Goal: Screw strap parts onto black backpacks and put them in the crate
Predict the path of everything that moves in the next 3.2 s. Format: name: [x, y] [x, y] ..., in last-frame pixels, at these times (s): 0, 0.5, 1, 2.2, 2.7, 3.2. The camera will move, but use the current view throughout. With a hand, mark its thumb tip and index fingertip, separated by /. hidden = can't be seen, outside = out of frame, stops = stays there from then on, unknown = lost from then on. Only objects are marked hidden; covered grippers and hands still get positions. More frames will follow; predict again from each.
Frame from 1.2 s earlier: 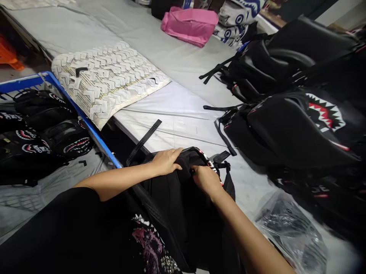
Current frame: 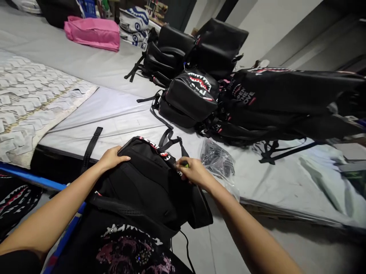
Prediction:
black shark-print backpack: [152, 186] hidden outside hidden hidden hidden
black shark-print backpack: [16, 202] [16, 202] [16, 202] [16, 202] [6, 201] [18, 209]
green marker pen: [185, 164] [197, 216] [218, 124] hidden hidden hidden
left hand: [131, 158]/[126, 155] [220, 169]/[193, 155] [342, 13]/[311, 21] outside outside [21, 199]/[13, 201]
right hand: [175, 169]/[172, 169] [187, 226]/[171, 192] [214, 123]/[211, 99] [117, 174]/[116, 157] [102, 159]/[100, 147] [101, 159]/[100, 146]

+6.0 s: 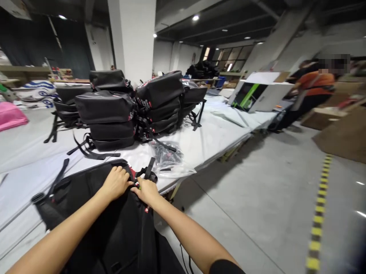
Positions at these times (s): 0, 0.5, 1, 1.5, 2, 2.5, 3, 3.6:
black shark-print backpack: [94, 217] [106, 201] [104, 209] [98, 203] [99, 203] [99, 201] [99, 200] [101, 206]
green marker pen: hidden hidden [139, 185] [148, 186] [153, 188] [147, 188] stops
left hand: [133, 181]/[127, 180] [121, 173]/[115, 173] [128, 182]/[127, 184] [126, 185]/[125, 188] [131, 184]/[127, 186] [125, 186]/[125, 192] stops
right hand: [132, 188]/[137, 181] [131, 188]/[137, 183] [141, 173]/[137, 172] [140, 185]/[142, 185] [146, 185]/[148, 192] [137, 187]/[140, 191] [135, 190]/[137, 193] [135, 190]/[137, 193]

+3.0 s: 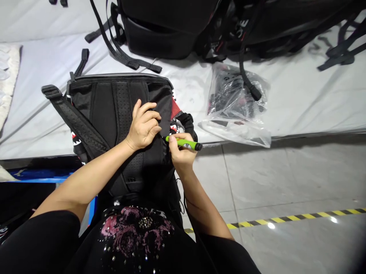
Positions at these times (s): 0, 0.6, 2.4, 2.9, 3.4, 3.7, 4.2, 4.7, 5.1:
black shark-print backpack: [121, 133] [125, 141] [145, 159] [150, 166] [151, 166] [147, 163] [145, 163] [144, 160] [143, 160]
green marker pen: [183, 143] [186, 141] [166, 171] [171, 160] [171, 147] [163, 144] [164, 138] [160, 141] [155, 141]
right hand: [172, 136]/[172, 139] [171, 136]/[172, 139] [151, 161]/[149, 142] [156, 153]/[151, 141] [160, 144]/[162, 133] [155, 145]/[150, 136] [156, 144]/[152, 140] [153, 144]/[146, 139] [151, 143]/[145, 141]

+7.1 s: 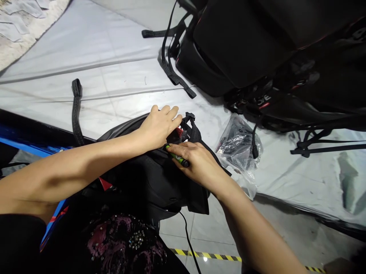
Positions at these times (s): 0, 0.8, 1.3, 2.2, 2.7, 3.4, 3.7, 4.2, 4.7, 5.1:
black shark-print backpack: [154, 167] [154, 168] [155, 168] [153, 178] [154, 179] [152, 179] [150, 177] [150, 176] [145, 176] [145, 177]
green marker pen: [177, 156] [179, 159] [181, 157] [164, 161] [153, 154] [145, 150] [145, 151] [146, 151] [147, 152] [144, 151]
left hand: [169, 139]/[182, 115] [169, 139]/[184, 117] [170, 139]/[184, 117] [134, 142]/[161, 111] [131, 141]/[160, 110] [132, 135]/[143, 111] stops
right hand: [176, 158]/[168, 154] [175, 159]/[168, 154] [175, 157]/[167, 152] [158, 162]/[154, 154] [148, 156]/[144, 147] [141, 153]/[137, 144] stops

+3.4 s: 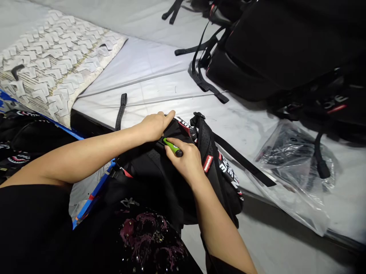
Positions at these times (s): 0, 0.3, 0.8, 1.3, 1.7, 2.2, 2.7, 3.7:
black shark-print backpack: [177, 175] [175, 172] [176, 171] [170, 171] [170, 172] [167, 167] [167, 172] [168, 171]
green marker pen: [173, 147] [172, 147] [173, 147] [174, 148] [172, 147] [166, 143] [284, 200] [305, 200]
right hand: [168, 148]/[166, 141] [168, 147]/[166, 142] [169, 147]/[166, 141] [168, 148]/[165, 141] [169, 148]/[165, 141] [163, 144]/[160, 137] [287, 200]/[280, 188] [300, 197]/[294, 191]

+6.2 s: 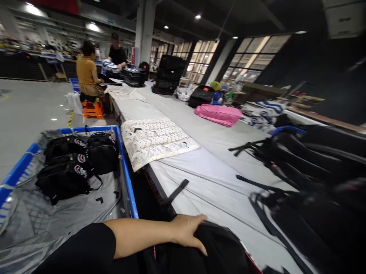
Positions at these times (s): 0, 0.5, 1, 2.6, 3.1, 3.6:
black shark-print backpack: [206, 251] outside hidden hidden hidden hidden
left hand: [206, 257]/[204, 214] outside unknown

